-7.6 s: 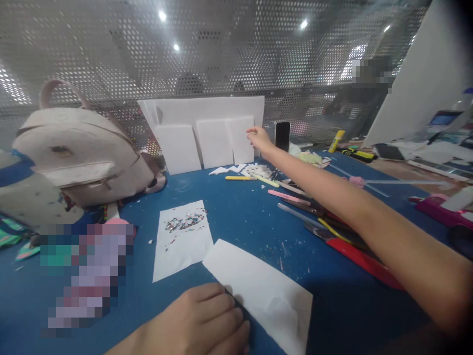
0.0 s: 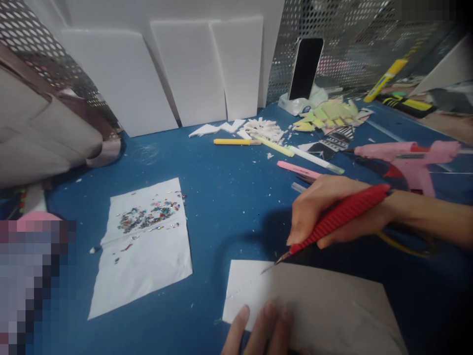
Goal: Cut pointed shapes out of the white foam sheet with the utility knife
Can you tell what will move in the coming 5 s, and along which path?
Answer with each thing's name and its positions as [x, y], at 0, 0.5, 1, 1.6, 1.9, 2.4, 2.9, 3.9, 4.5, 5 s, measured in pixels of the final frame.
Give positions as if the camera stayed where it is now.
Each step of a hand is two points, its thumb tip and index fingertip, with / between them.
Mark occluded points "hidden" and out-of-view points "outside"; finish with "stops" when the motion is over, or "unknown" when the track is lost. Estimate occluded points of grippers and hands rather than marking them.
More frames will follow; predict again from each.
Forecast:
white foam sheet: [310, 308] [310, 308] [310, 308] [310, 308] [304, 328] [272, 250] [281, 262] stops
red utility knife: [336, 217] [348, 212] [412, 217] [379, 343] [372, 340] [342, 257] [353, 328] outside outside outside
small white foam triangle: hidden hidden hidden hidden [255, 305] outside outside [253, 352] [253, 352] outside
right hand: [319, 252]/[302, 243] [330, 242]/[314, 237] [368, 250]/[347, 246] outside/[333, 340] outside/[337, 339] [322, 298]/[307, 266] outside outside unknown

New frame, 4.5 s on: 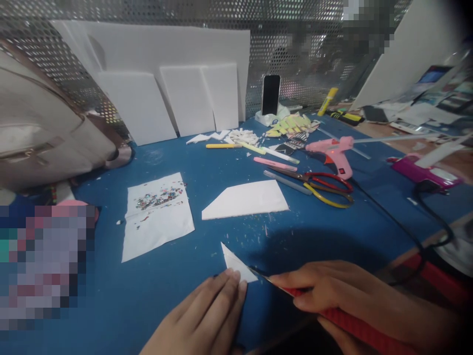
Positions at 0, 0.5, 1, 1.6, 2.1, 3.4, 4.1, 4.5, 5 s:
red utility knife: [344, 319] [354, 283] [308, 267] [304, 263] stops
small white foam triangle: [237, 265] [240, 271] [243, 250] [255, 219] [252, 206] [201, 228] [196, 227] [197, 229] [197, 231]
left hand: [241, 339]/[245, 291] [224, 265]/[231, 258] [237, 266]/[231, 265] [189, 229]/[184, 237] [240, 131]/[239, 122] [204, 225]/[202, 235] [201, 227]/[196, 229] [204, 230]/[196, 232] [204, 231]/[195, 233]
right hand: [314, 308]/[304, 311] [321, 265]/[303, 262] [289, 260]/[268, 243] [257, 227]/[256, 232] [257, 209]/[256, 221] [232, 192]/[235, 197] [208, 219]/[212, 223] [206, 218]/[222, 224] [208, 225]/[228, 230]

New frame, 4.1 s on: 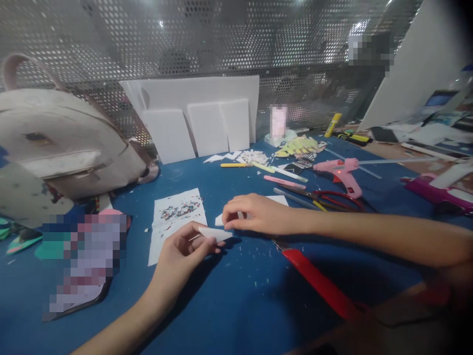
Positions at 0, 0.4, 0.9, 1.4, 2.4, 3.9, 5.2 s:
white foam sheet: [272, 201] [272, 201] [272, 201] [272, 201] [272, 201] [278, 245] [286, 238]
red utility knife: [315, 279] [315, 279] [315, 279] [315, 279] [315, 279] [357, 202] [349, 219]
small white foam triangle: [216, 235] [217, 236] [216, 238] [215, 235] [177, 275] [170, 278] [170, 278]
left hand: [220, 236]/[214, 238] [222, 238]/[215, 241] [223, 239]/[214, 241] [220, 237]/[215, 239] [174, 280]/[182, 253] [230, 214]/[253, 216] [264, 265]/[263, 282]
right hand: [226, 229]/[229, 233] [225, 227]/[238, 234] [226, 234]/[243, 240] [223, 229]/[241, 234] [268, 144]/[260, 146] [301, 212]/[299, 207] [295, 222]/[295, 216]

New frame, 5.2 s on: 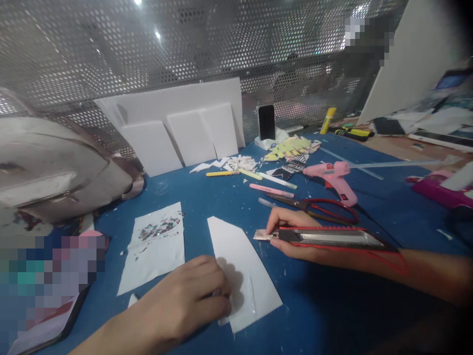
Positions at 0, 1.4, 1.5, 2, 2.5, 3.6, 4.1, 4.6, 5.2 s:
white foam sheet: [244, 274] [234, 264] [231, 263] [215, 269] [216, 269] [224, 265] stops
red utility knife: [333, 240] [318, 273] [317, 274] [284, 258] [278, 257] [277, 235] [268, 267] [272, 277] [278, 291]
left hand: [224, 305]/[228, 321] outside/[263, 302] [249, 340]/[255, 298] [199, 332]/[222, 314] [201, 326]/[215, 317] [226, 333]/[239, 290] unknown
right hand: [272, 243]/[272, 235] [268, 270]/[253, 261] [266, 274]/[251, 268] [244, 252]/[237, 240] [241, 250]/[236, 238] [242, 234]/[239, 227] [241, 245]/[244, 249] [245, 254]/[249, 258] [251, 265]/[254, 271]

